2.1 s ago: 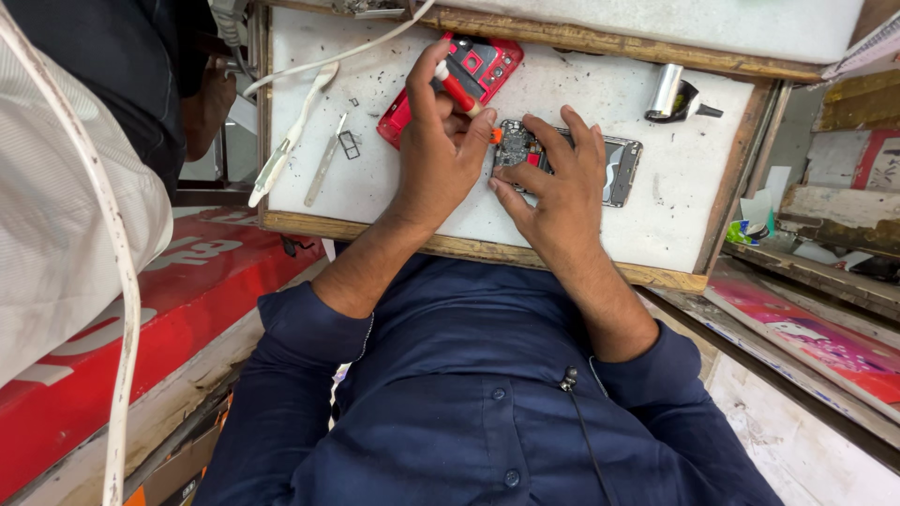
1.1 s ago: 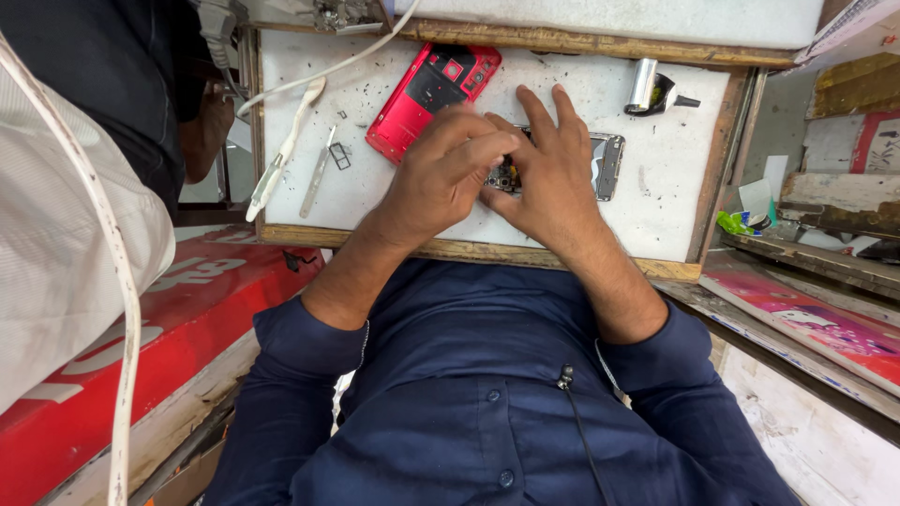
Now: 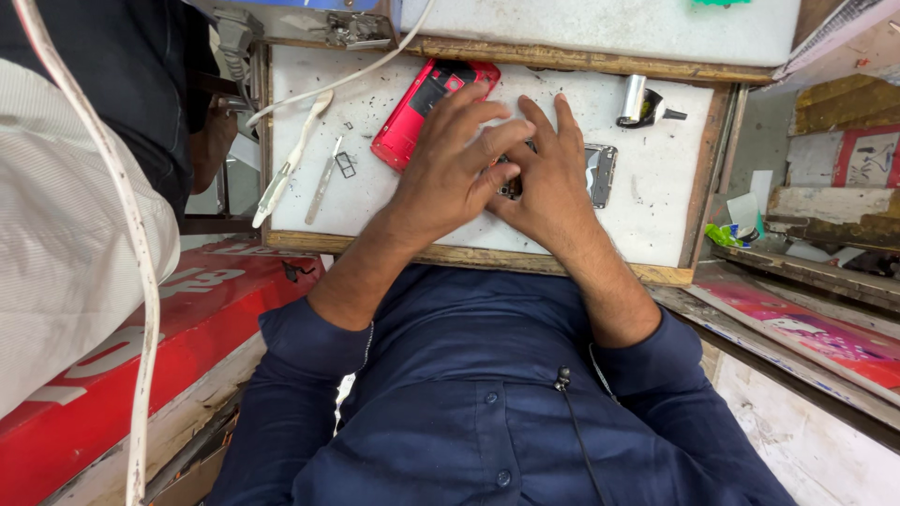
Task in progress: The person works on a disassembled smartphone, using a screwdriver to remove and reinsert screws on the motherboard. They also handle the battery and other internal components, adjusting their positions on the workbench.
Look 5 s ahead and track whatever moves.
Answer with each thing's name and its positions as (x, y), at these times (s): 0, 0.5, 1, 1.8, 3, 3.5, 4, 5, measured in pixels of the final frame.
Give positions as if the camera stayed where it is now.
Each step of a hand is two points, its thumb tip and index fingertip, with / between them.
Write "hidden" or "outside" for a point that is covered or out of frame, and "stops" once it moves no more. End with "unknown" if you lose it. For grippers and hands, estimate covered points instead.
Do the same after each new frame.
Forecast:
red-handled screwdriver: hidden hidden hidden (514, 166) (351, 127) (386, 116) (436, 159) (440, 166)
left hand: (507, 161)/(524, 131) (505, 159)/(521, 122) (510, 165)/(530, 133) (509, 163)/(528, 140) (362, 121)/(310, 86) (402, 115)/(358, 77) (455, 162)/(413, 110) (459, 169)/(423, 119)

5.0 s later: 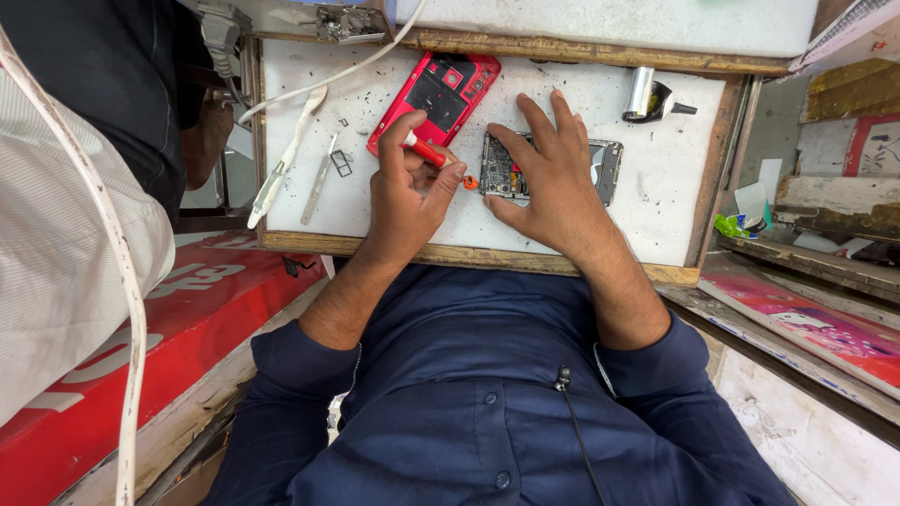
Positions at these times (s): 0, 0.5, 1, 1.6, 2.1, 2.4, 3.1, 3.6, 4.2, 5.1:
red-handled screwdriver: (440, 162) (438, 164) (440, 159) (438, 157) (441, 159) (440, 162) (519, 180) hidden hidden hidden
left hand: (460, 164)/(422, 113) (459, 168)/(418, 117) (464, 163)/(417, 110) (464, 157)/(415, 107) (463, 159)/(417, 109) (463, 164)/(417, 118) (492, 202)/(520, 187) (490, 197)/(513, 174) (499, 199)/(525, 175) (493, 198)/(518, 181)
right hand: (490, 203)/(492, 129) (489, 203)/(491, 130) (488, 203)/(491, 130) (488, 202)/(490, 130) (486, 192)/(486, 143) (494, 179)/(487, 141) (497, 185)/(487, 137) (490, 198)/(490, 128) stops

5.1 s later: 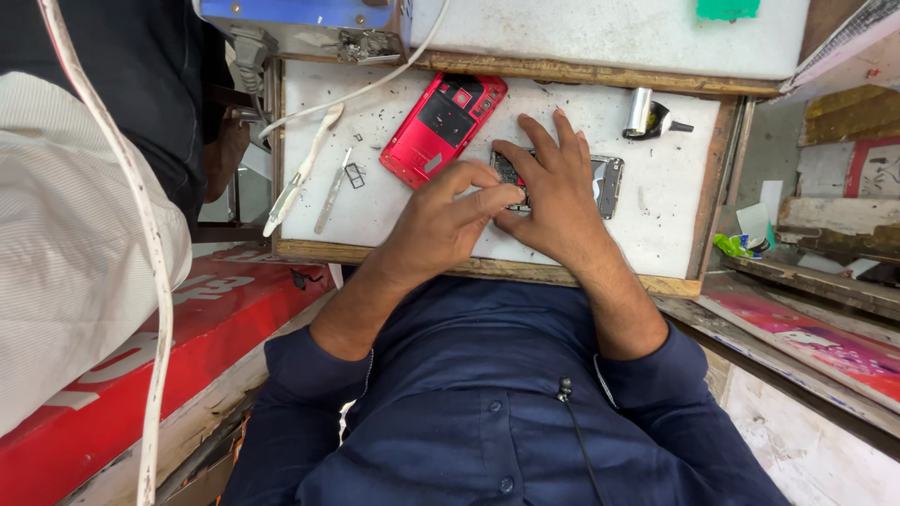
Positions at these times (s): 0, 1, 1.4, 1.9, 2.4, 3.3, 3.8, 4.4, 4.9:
red-handled screwdriver: hidden (355, 136) (399, 145) (449, 160) (456, 173) (466, 125) (465, 130) (456, 118) (470, 130)
left hand: (499, 212)/(524, 195) (367, 136)/(317, 99) (412, 146)/(354, 101) (464, 169)/(417, 116) (475, 180)/(429, 137) (498, 135)/(455, 79) (498, 140)/(460, 87) (480, 119)/(431, 64) (498, 139)/(468, 92)
right hand: (496, 213)/(496, 146) (497, 214)/(505, 141) (495, 200)/(499, 163) (501, 194)/(504, 188) (503, 194)/(506, 189) (487, 206)/(504, 148) stops

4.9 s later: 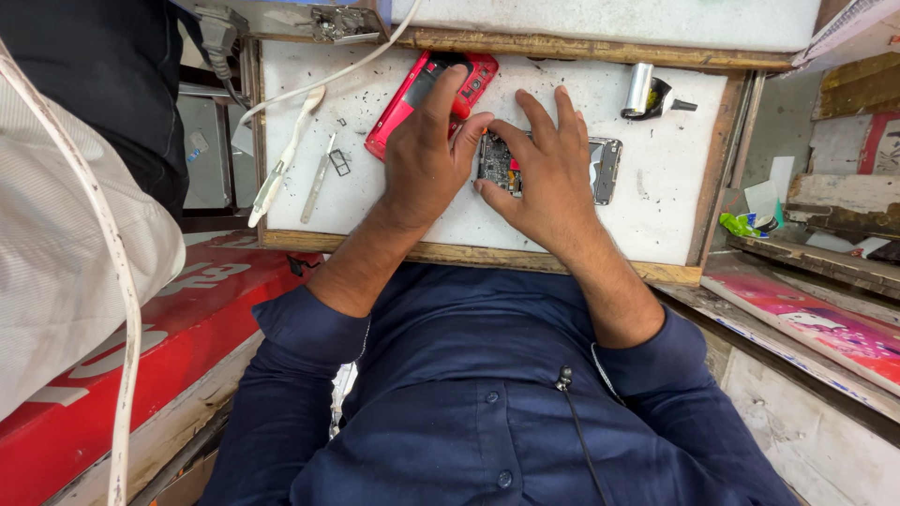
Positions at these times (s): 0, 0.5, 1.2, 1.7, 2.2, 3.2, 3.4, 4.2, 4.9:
red-handled screwdriver: (461, 110) hidden hidden (495, 120) (494, 117) (492, 109) (492, 107) (500, 111) (411, 107)
left hand: (491, 119)/(458, 69) (508, 135)/(524, 105) (502, 123)/(519, 93) (493, 119)/(518, 81) (505, 120)/(522, 92) (497, 112)/(514, 72) (506, 118)/(520, 78) (505, 119)/(526, 84) (506, 130)/(522, 82)
right hand: (482, 190)/(493, 126) (487, 185)/(501, 122) (484, 187)/(502, 123) (484, 191)/(501, 123) (481, 195)/(500, 127) (484, 195)/(499, 126) (484, 194)/(504, 116) (566, 142)/(571, 103) (570, 140)/(571, 105)

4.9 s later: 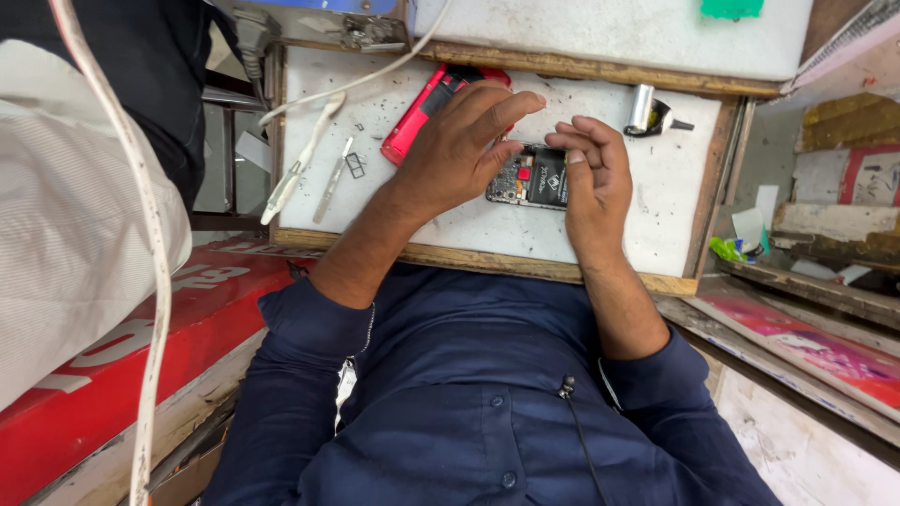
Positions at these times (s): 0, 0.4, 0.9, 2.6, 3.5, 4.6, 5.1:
red-handled screwdriver: (427, 117) (383, 114) (371, 153) (464, 144) (471, 147) hidden (525, 146)
left hand: (515, 142)/(533, 97) (401, 118)/(352, 68) (384, 155)/(338, 113) (477, 153)/(438, 96) (484, 156)/(447, 100) (524, 186)/(556, 159) (525, 180)/(549, 150)
right hand: (574, 156)/(576, 123) (570, 169)/(572, 142) (550, 211)/(561, 154) outside (611, 173)/(578, 195) (604, 166)/(576, 191) (604, 167)/(576, 191)

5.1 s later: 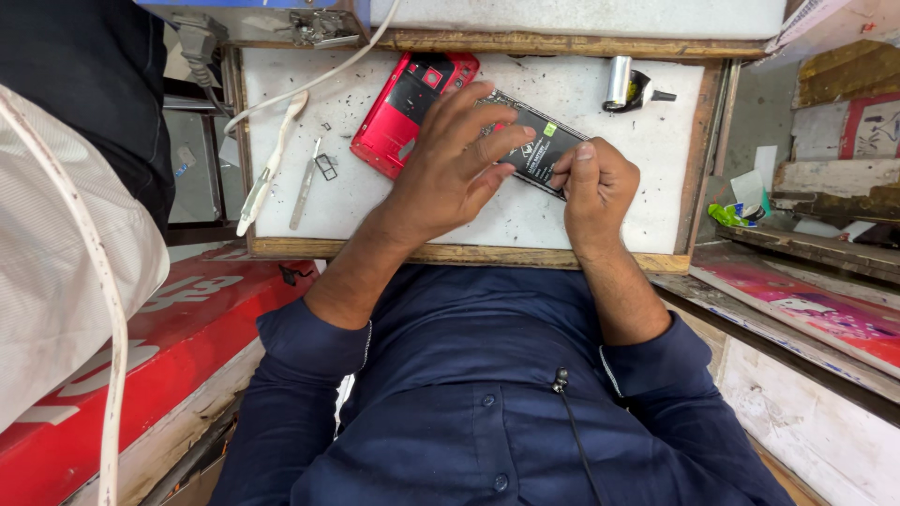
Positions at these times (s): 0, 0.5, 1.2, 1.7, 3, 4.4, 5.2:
red-handled screwdriver: (501, 129) hidden hidden hidden (333, 155) (347, 135) (337, 120)
opened smartphone with motherboard and battery: (536, 146) (533, 145) (531, 145) (529, 144) (505, 170) stops
left hand: (504, 165)/(524, 132) (506, 156)/(525, 127) (510, 158)/(528, 124) (511, 156)/(529, 126) (350, 156)/(296, 119) (362, 140)/(324, 98) (343, 127)/(349, 110)
right hand: (586, 144)/(560, 172) (583, 141)/(561, 169) (566, 141)/(554, 166) (563, 141)/(551, 166) (506, 206)/(505, 143) (494, 178)/(494, 154) (499, 169)/(496, 153)

